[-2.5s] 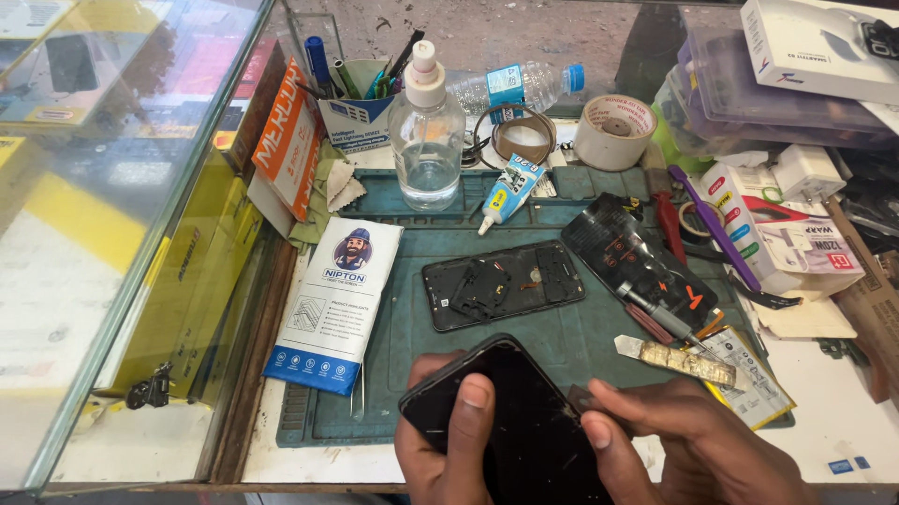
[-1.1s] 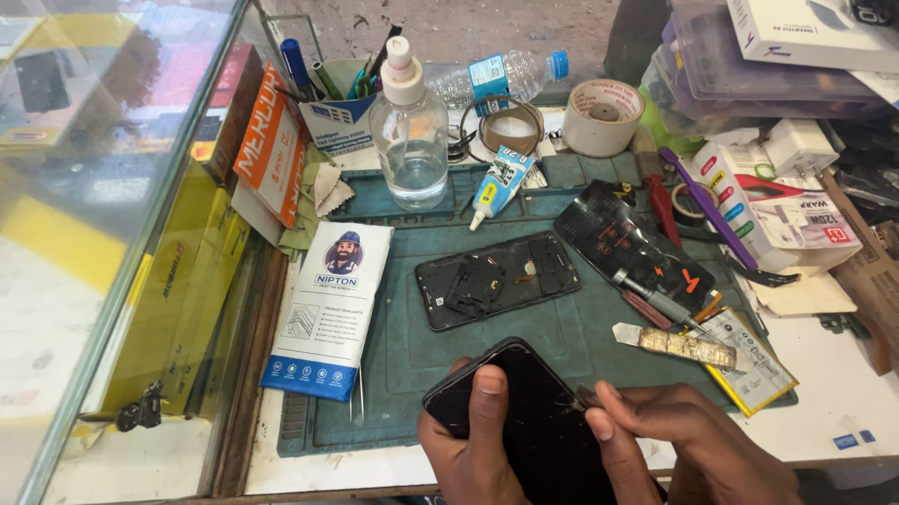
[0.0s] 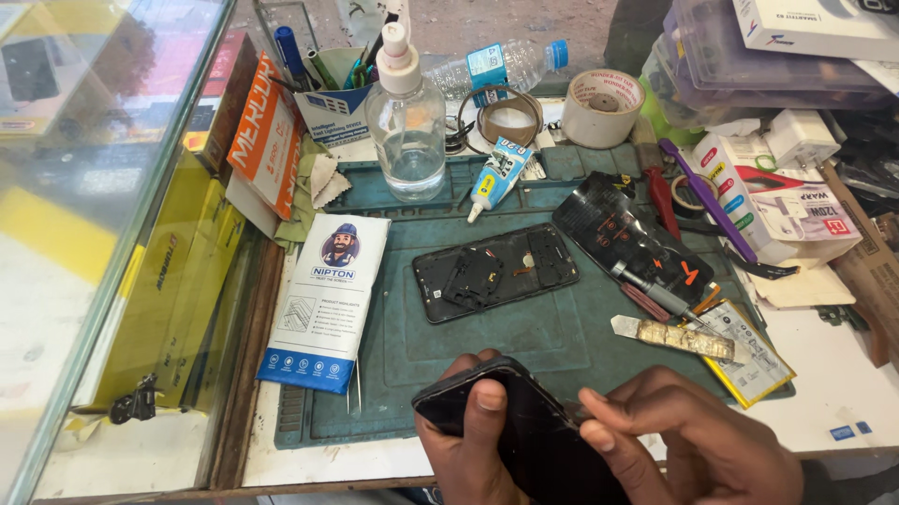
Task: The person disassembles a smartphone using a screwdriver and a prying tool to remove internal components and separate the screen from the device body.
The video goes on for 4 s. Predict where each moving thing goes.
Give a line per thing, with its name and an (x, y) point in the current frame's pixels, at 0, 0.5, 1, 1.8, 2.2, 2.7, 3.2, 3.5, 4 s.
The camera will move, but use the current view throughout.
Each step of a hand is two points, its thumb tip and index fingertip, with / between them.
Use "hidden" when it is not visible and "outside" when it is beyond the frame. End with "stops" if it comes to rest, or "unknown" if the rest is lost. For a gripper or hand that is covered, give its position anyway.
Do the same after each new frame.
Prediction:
black smartphone: (523, 438) (523, 447) (504, 439) (510, 437) (522, 445) (508, 431) (515, 424) (517, 417) (513, 407)
small razor blade: (576, 412) (574, 428) hidden hidden (590, 435) hidden hidden hidden hidden
left hand: (490, 377)/(493, 400) (488, 389)/(483, 413) (527, 419)/(499, 362) (540, 415)/(509, 358) (537, 401)/(503, 370) (517, 383)/(484, 374) (529, 372)/(496, 386) (529, 362)/(508, 380) (519, 364)/(505, 380)
right hand: (592, 420)/(603, 410) (588, 443)/(582, 420) outside/(580, 471) (577, 465)/(580, 444) (605, 437)/(628, 420) (573, 444)/(578, 414) (566, 432)/(577, 425) (574, 415)/(573, 406) (569, 409)/(574, 408)

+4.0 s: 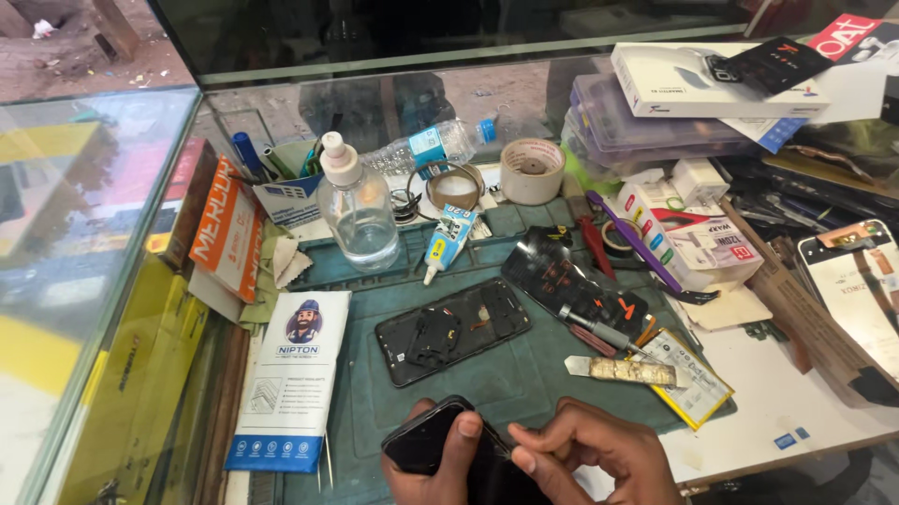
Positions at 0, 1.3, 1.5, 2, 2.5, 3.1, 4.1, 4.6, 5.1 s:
black smartphone: (475, 460) (463, 492) (458, 494) (451, 493) outside outside outside (520, 502) (516, 454)
left hand: (475, 416)/(465, 435) (452, 458)/(458, 435) (448, 462)/(445, 410) (487, 486)/(454, 443) (499, 484)/(470, 471) outside/(470, 465) outside/(489, 425) outside/(493, 402) (595, 502)/(482, 452)
right hand: (524, 453)/(528, 452) outside outside (572, 487)/(573, 460) outside outside outside outside (598, 471)/(594, 452)

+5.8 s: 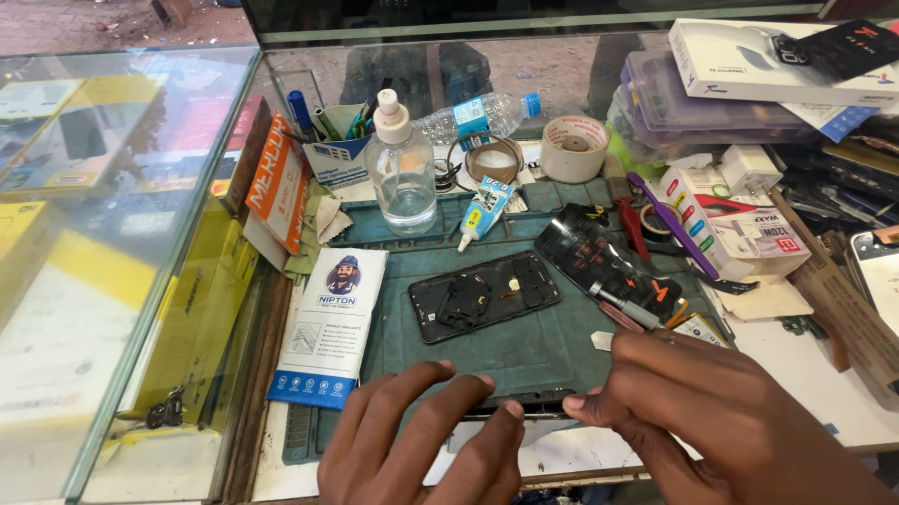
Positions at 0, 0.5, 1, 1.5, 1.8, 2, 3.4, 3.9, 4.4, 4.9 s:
black smartphone: (527, 405) (536, 411) (536, 409) (518, 417) (508, 419) (508, 420) (518, 412) (512, 411) (497, 461) (452, 429)
tape-wrapped prying blade: (604, 341) (604, 341) (604, 341) (604, 341) (604, 341) (604, 341) (604, 341) (604, 341) (604, 341) (651, 323)
left hand: (506, 424)/(506, 412) (503, 417)/(500, 411) (507, 432)/(500, 413) (480, 384)/(465, 372) (426, 300)/(423, 290) (413, 292)/(410, 288) (532, 429)/(530, 401) (530, 421)/(503, 402) (499, 443)/(480, 444) (410, 435)/(404, 440)
right hand: (601, 430)/(613, 414) (597, 437)/(611, 420) (590, 440)/(609, 414) (619, 438)/(594, 412) (636, 434)/(591, 413) (628, 434)/(597, 417) (592, 416)/(588, 396) (573, 417)/(580, 405) (610, 381)/(614, 367) (645, 366)/(638, 330)

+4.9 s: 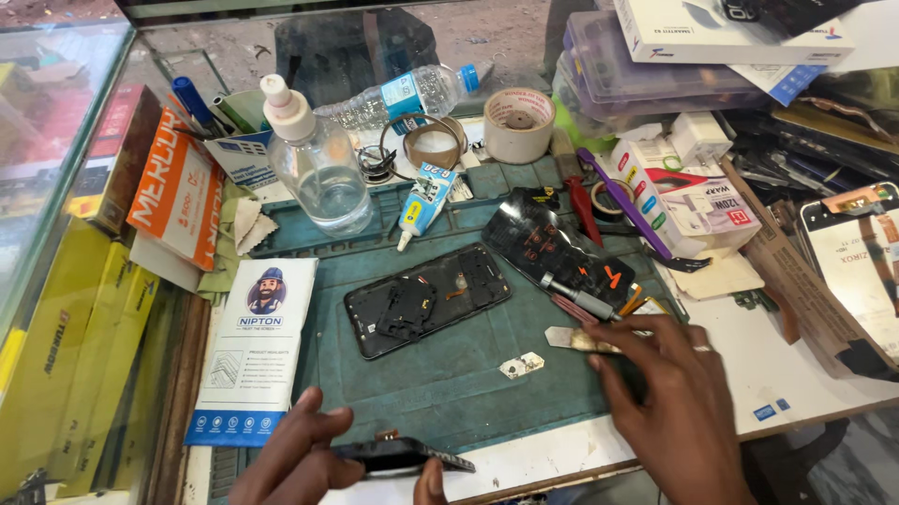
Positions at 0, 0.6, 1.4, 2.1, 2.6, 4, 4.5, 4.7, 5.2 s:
black smartphone: (400, 456) (412, 422) (412, 419) (411, 409) (420, 407) (440, 440) (405, 450) (397, 457) (429, 463)
tape-wrapped prying blade: (597, 341) (610, 377) (520, 468) (507, 452) (526, 445) (560, 475) (596, 470) (596, 423) (519, 384)
left hand: (353, 470)/(346, 477) (431, 417)/(356, 417) (426, 413)/(354, 422) (434, 413)/(350, 406) (458, 421)/(378, 398) (469, 436)/(391, 430) (394, 455)/(323, 461) (340, 451)/(315, 470) (405, 457)/(389, 419)
right hand: (602, 366)/(593, 328) (623, 392)/(619, 370) outside/(566, 459) (547, 491)/(543, 453) (527, 458)/(528, 418) (557, 486)/(556, 452) (582, 464)/(583, 436) (611, 445)/(600, 408) (500, 486)/(503, 402)

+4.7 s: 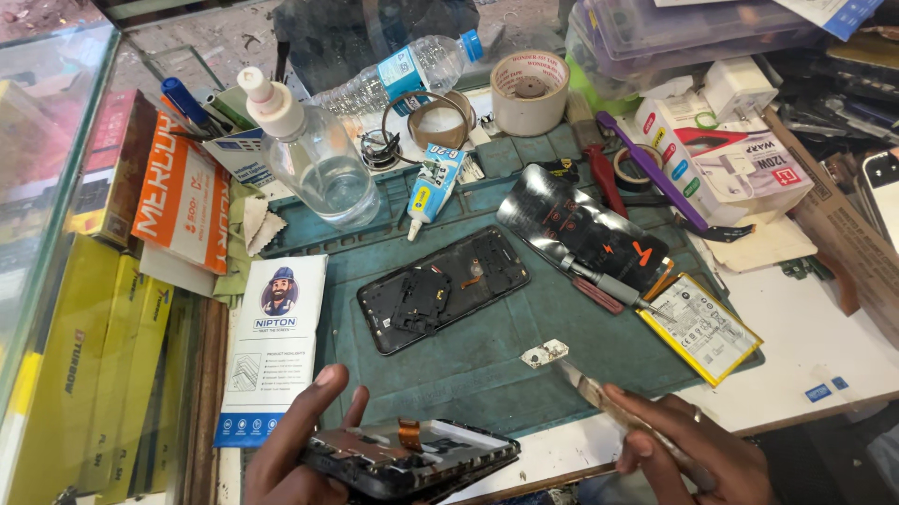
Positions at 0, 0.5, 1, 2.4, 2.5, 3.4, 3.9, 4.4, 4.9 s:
black smartphone: (410, 457) (438, 468) (467, 421) (460, 446) (461, 443) (509, 419) (446, 409) (460, 434) (477, 429)
tape-wrapped prying blade: (618, 412) (529, 381) (527, 351) (536, 324) (532, 314) (550, 280) (617, 311) (616, 473) (620, 475)
left hand: (353, 454)/(328, 474) (410, 466)/(393, 427) (546, 477)/(376, 435) outside/(479, 363) outside/(477, 368) outside/(526, 354) outside/(434, 338) outside/(411, 373) outside/(428, 371)
right hand: (635, 435)/(622, 396) (515, 488)/(513, 401) (532, 457)/(504, 367) (473, 459)/(500, 352) (475, 459)/(504, 351) (514, 471)/(531, 317) (605, 408)/(617, 347) outside/(695, 485) (665, 497)/(668, 479)

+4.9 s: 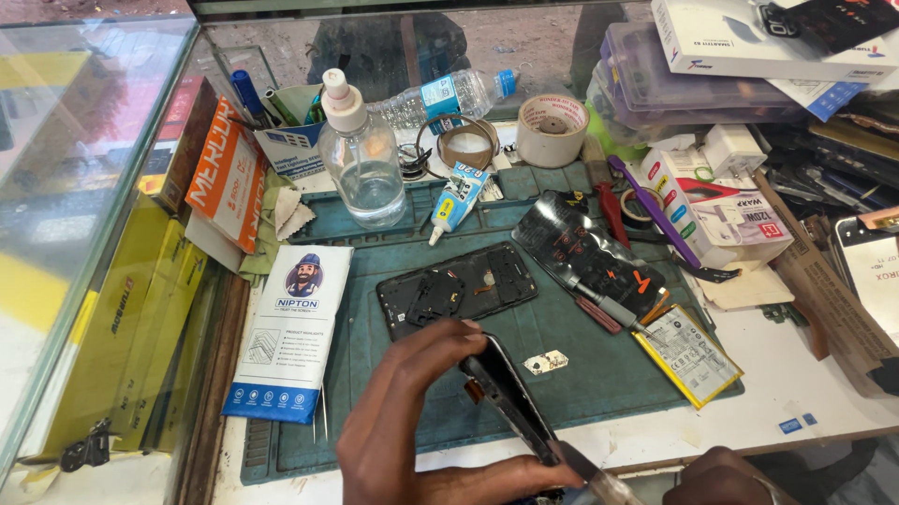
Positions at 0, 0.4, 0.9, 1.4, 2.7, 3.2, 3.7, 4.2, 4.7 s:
black smartphone: (510, 397) (536, 415) (484, 397) (433, 374) (439, 406) (439, 409) (430, 420) (412, 428) (407, 448)
phone screen panel: hidden hidden (495, 388) (448, 363) (465, 378) (475, 369) (545, 324) (536, 336) (532, 351)
tape-wrapped prying blade: (610, 488) (615, 493) (562, 477) (529, 452) (547, 463) (562, 464) (553, 456) (603, 373) (603, 373)
left hand: (572, 474)/(473, 340) (587, 488)/(504, 356) (534, 469)/(445, 335) (482, 437)/(402, 314) (485, 463)/(394, 350) (465, 454)/(383, 365) (377, 394)/(363, 376) (362, 404)/(345, 387) (376, 447)/(348, 390)
right hand: outside/(655, 494) outside/(626, 494) (579, 497)/(570, 471) (512, 453)/(533, 454) (535, 467)/(550, 465) (552, 465)/(560, 455) (556, 467)/(562, 457) (573, 420)/(606, 357) (519, 395)/(522, 379)

